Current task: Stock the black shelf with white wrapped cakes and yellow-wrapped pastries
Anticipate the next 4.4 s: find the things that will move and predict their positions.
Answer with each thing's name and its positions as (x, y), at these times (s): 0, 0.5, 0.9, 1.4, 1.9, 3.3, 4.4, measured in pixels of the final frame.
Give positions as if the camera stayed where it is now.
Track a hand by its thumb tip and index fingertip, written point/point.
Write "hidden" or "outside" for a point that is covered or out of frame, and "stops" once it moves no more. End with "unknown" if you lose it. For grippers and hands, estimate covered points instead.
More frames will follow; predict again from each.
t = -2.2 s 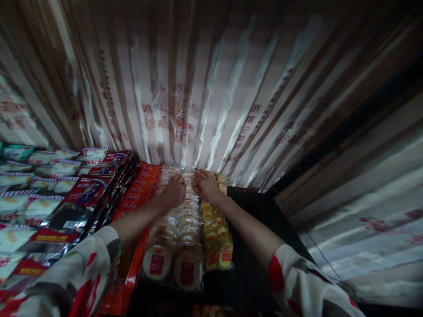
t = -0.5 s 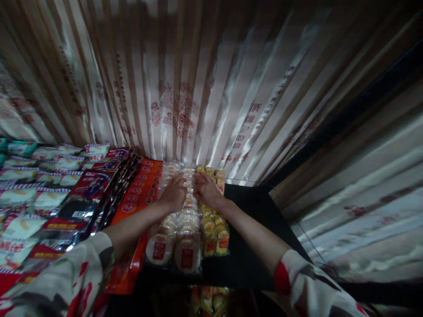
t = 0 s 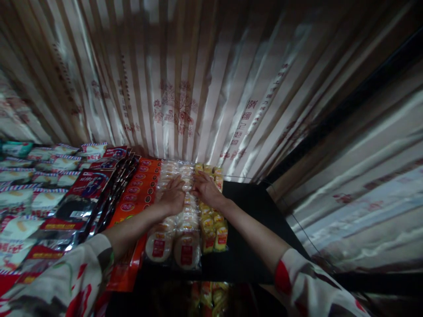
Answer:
left hand: (186, 203)/(183, 202) (182, 198)/(183, 198) (181, 210)/(181, 210) (179, 206)/(181, 203) (180, 208)/(181, 207) (179, 227)/(178, 226) (189, 247)/(191, 244)
right hand: (193, 194)/(193, 193) (193, 201)/(193, 200) (193, 201)/(192, 199) (192, 205)/(193, 204) (192, 204)/(188, 199) (193, 213)/(191, 213) (192, 224)/(190, 222)

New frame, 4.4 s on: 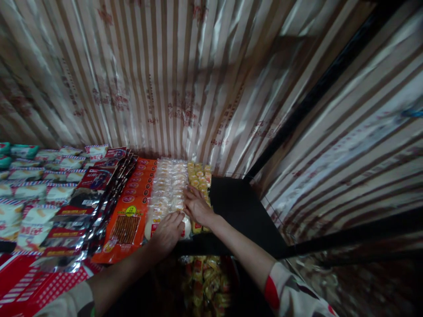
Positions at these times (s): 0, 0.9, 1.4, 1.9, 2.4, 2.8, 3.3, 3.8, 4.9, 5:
left hand: (183, 227)/(184, 225) (178, 229)/(184, 223) (220, 237)/(223, 224) (216, 234)/(218, 222) (216, 236)/(218, 224) (216, 236)/(217, 224) (217, 237)/(218, 225) (218, 256)/(219, 249) outside/(170, 312) outside/(172, 307)
right hand: (185, 209)/(183, 208) (217, 186)/(212, 186) (217, 178)/(217, 176) (210, 172)/(207, 169) (212, 172)/(213, 169) (209, 177)/(208, 172) (209, 177)/(209, 172) (233, 203)/(234, 197) (187, 316)/(181, 309) (188, 315)/(182, 309)

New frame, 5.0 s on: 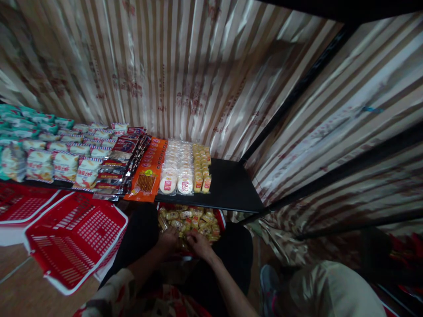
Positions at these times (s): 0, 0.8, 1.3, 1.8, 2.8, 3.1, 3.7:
yellow-wrapped pastry: hidden hidden (187, 217) (194, 210) (210, 209) (218, 204) (228, 179)
left hand: (178, 243)/(177, 237) (180, 221)/(181, 216) (183, 210)/(181, 210) (189, 206)/(185, 203) (205, 216)/(202, 214) (210, 213)/(208, 205) (227, 193)/(225, 186)
right hand: (189, 238)/(185, 237) (189, 222)/(185, 220) (187, 222)/(184, 216) (199, 210)/(195, 208) (213, 209)/(211, 205) (221, 204)/(221, 201) (228, 183)/(229, 181)

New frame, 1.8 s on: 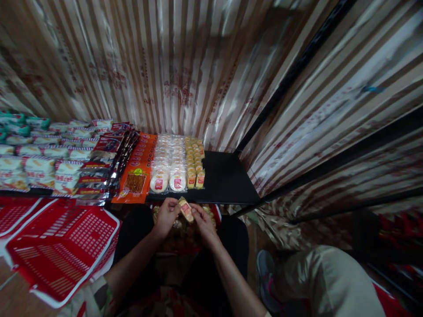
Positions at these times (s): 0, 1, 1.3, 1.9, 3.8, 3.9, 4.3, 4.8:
yellow-wrapped pastry: (186, 210) (202, 207) (210, 201) (220, 174) (203, 155) stops
left hand: (181, 206)/(177, 202) (198, 214)/(196, 213) (204, 210)/(201, 202) (221, 187)/(219, 180) unknown
right hand: (192, 209)/(188, 206) (205, 207)/(204, 202) (215, 201)/(215, 197) (222, 178)/(223, 175) (203, 158)/(204, 156) (203, 158)/(204, 156) (216, 167)/(215, 166) (196, 215)/(192, 212)

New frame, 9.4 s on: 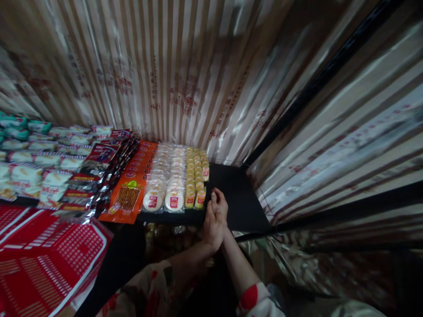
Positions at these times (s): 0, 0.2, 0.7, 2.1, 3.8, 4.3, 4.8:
yellow-wrapped pastry: hidden hidden hidden (184, 237) hidden hidden (205, 176)
left hand: (216, 214)/(213, 206) (211, 238)/(208, 222) (163, 247)/(167, 240) (184, 239)/(185, 228) unknown
right hand: (213, 195)/(212, 190) (210, 214)/(209, 208) (170, 249)/(166, 243) (188, 246)/(184, 239) unknown

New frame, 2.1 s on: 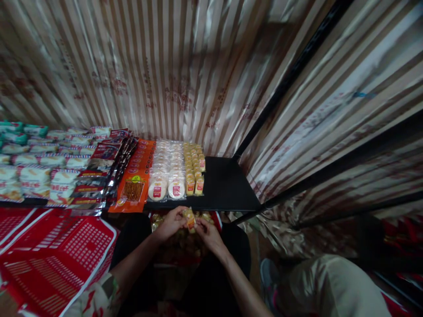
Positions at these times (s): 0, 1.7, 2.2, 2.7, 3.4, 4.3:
yellow-wrapped pastry: (189, 218) hidden hidden (203, 166) stops

